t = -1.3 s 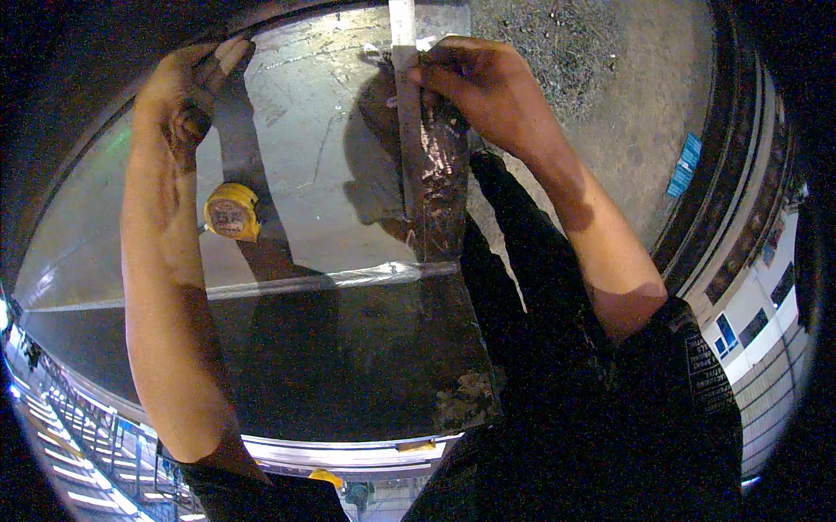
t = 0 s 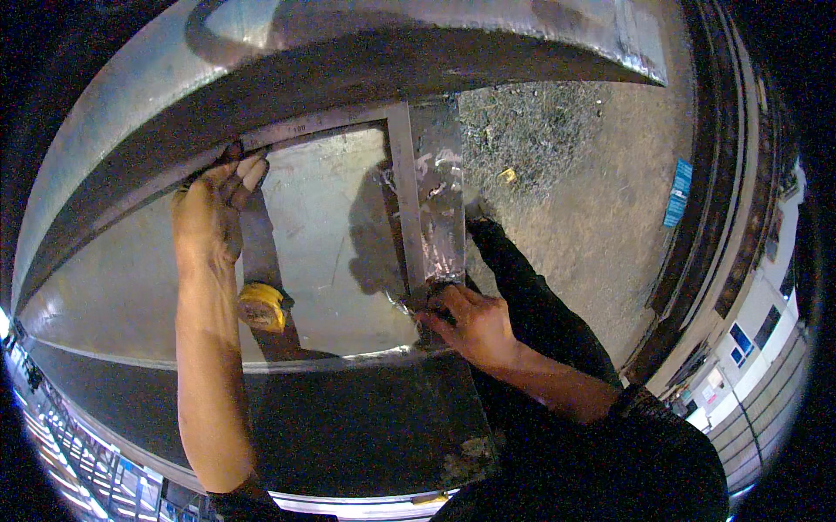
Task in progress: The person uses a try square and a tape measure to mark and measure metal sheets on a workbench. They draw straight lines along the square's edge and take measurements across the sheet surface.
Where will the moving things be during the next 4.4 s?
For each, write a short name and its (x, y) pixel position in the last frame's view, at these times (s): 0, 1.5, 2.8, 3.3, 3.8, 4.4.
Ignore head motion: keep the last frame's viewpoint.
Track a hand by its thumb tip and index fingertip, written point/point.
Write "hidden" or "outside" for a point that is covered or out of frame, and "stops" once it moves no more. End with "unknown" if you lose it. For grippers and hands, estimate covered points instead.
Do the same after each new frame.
white marking chalk: (406, 309) hidden (412, 113) (414, 113) (414, 129) hidden
right hand: (425, 317)/(441, 306) (483, 346)/(467, 336) (423, 148)/(436, 131) (421, 148)/(434, 139) (421, 159)/(433, 149) (465, 324)/(467, 299)

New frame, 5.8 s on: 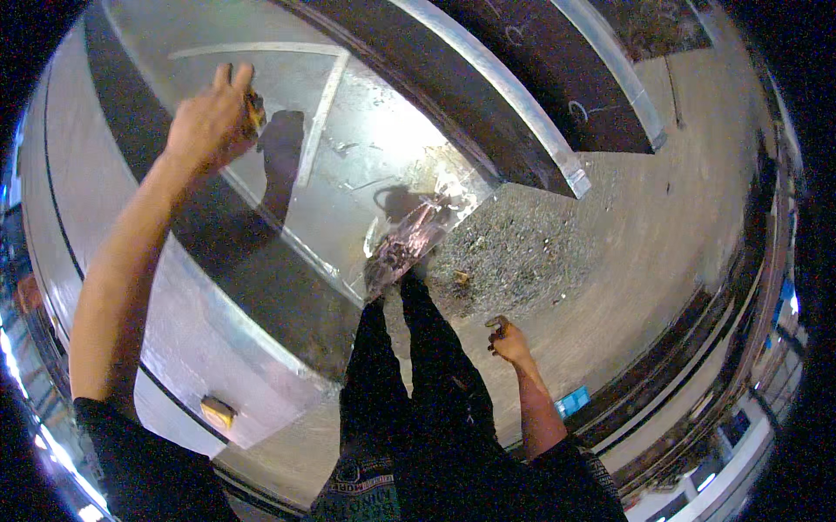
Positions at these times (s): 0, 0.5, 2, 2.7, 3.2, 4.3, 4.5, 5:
yellow tape measure with strap: (253, 112) (171, 476) (274, 417) (265, 387) stops
left hand: (243, 130)/(239, 81) (202, 466)/(149, 447) (275, 408)/(266, 406) (264, 387)/(245, 379) (259, 435)/(235, 419) (276, 446)/(238, 428) (342, 442)/(300, 427) (536, 343)/(536, 339)
right hand: (492, 339)/(490, 327) (508, 333)/(505, 327) (578, 291)/(572, 287) (575, 246)/(566, 239) (567, 231)/(558, 225) (610, 191)/(603, 187) (609, 172)/(602, 172) (616, 150)/(611, 146)

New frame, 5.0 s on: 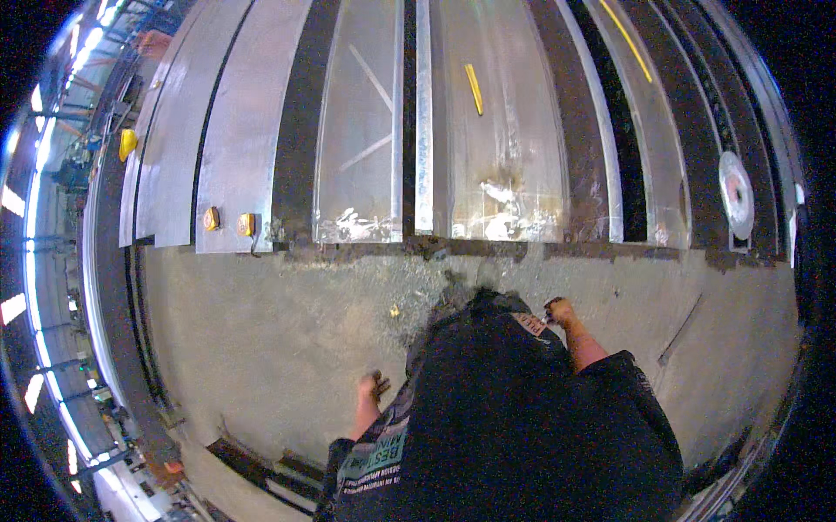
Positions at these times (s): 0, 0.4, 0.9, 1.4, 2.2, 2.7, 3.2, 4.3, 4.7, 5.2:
short yellow measuring strip: (474, 89) (474, 89) (474, 89) (462, 80) (416, 68) (287, 259) (308, 242) (302, 230) stops
left hand: (375, 373)/(379, 372) (429, 413)/(430, 409) (452, 423)/(452, 418) (420, 392)/(419, 390) (331, 302)/(333, 296) (319, 269)/(322, 270) (330, 266)/(325, 269) (325, 250)/(322, 250) stops
right hand: (546, 314)/(546, 310) (514, 242)/(521, 235) (468, 128)/(478, 123) (465, 110)/(473, 107) (433, 113)/(437, 108) (334, 267)/(340, 258) (323, 195)/(319, 193) (320, 206)/(317, 205) stops

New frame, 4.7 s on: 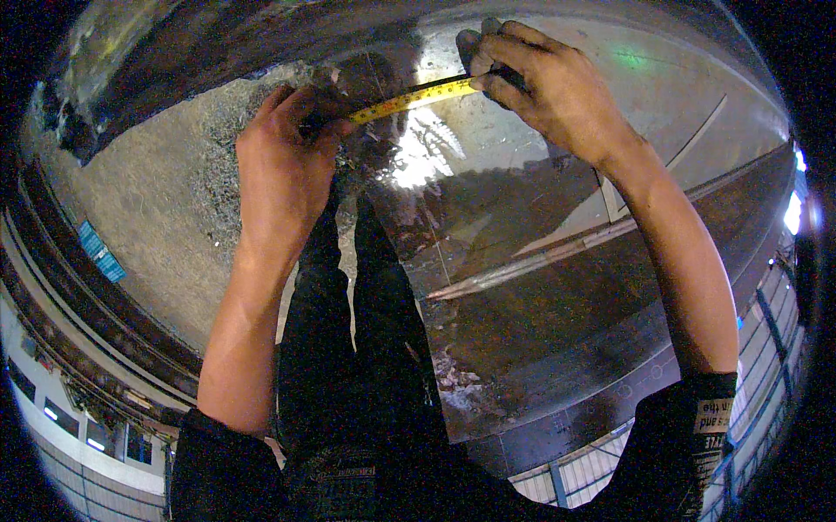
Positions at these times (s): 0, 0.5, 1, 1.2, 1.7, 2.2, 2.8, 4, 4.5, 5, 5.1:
short yellow measuring strip: (409, 100) (410, 98) (429, 92) (435, 90) (435, 90) (432, 99) (425, 100) (441, 96) (443, 98) (436, 98) (434, 96)
white marking chalk: hidden hidden (484, 108) (475, 98) (468, 99) (479, 109) (479, 111) (480, 100) (472, 105) hidden hidden
right hand: (488, 81)/(489, 66) (498, 74)/(496, 50) (511, 134)/(509, 103) (490, 121)/(499, 92) (476, 112)/(494, 93) (482, 122)/(499, 109) (484, 121)/(501, 115) (485, 119)/(499, 91) (484, 125)/(498, 99) (473, 142)/(483, 127) (488, 179)/(500, 158)

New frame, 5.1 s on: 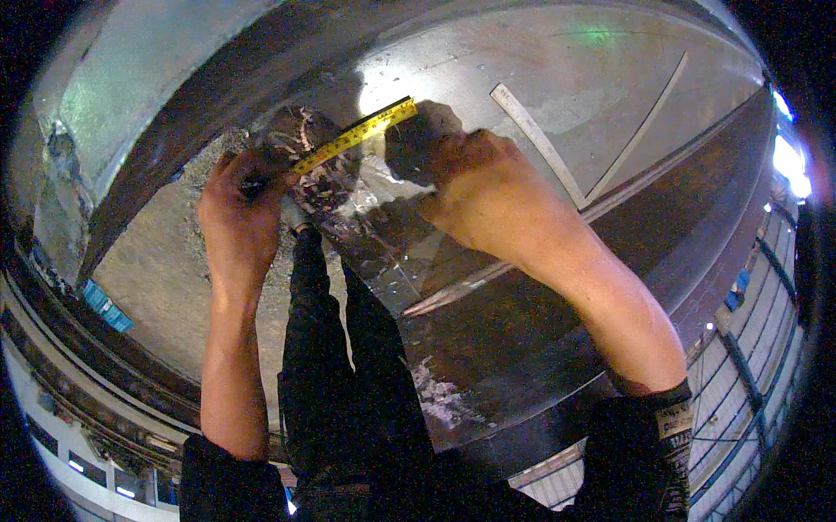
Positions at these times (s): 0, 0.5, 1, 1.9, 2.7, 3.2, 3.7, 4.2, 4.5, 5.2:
short yellow measuring strip: (354, 134) (358, 141) (416, 227) (420, 226) (418, 227) (421, 226) (414, 229) (406, 234) (406, 235) (414, 235)
white marking chalk: hidden hidden (455, 179) (452, 189) (452, 192) (462, 184) (461, 236) (456, 235) (454, 236) (499, 272)
left hand: (286, 179)/(274, 164) (289, 190)/(276, 175) (353, 267)/(336, 248) (361, 267)/(341, 248) (358, 267)/(343, 241) (356, 267)/(344, 242) (354, 270)/(342, 241) stops
right hand: (432, 197)/(442, 175) (514, 232)/(499, 203) (479, 211)/(456, 178) (473, 218)/(450, 191) (472, 220)/(454, 194) (484, 220)/(463, 190) (484, 246)/(481, 218) (463, 251)/(474, 225) (465, 250)/(472, 225) (491, 315)/(493, 295)

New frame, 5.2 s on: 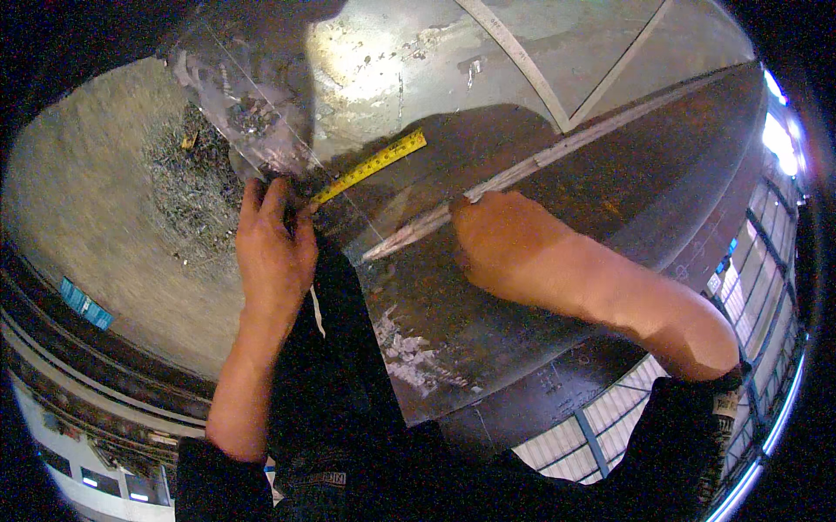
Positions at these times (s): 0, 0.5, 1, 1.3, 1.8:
short yellow measuring strip: (370, 166) (363, 80) (690, 57) (675, 90) (675, 90)
white marking chalk: (473, 197) (576, 302) (652, 407) (565, 493) (262, 466)
left hand: (297, 212)/(279, 178) (317, 149)/(293, 143) (322, 168)/(299, 143) (173, 319)/(165, 312) (196, 348)/(198, 342)
right hand: (467, 249)/(468, 227) (636, 269)/(647, 230) (646, 416)/(669, 397) (566, 496)/(588, 482) (265, 477)/(273, 459)

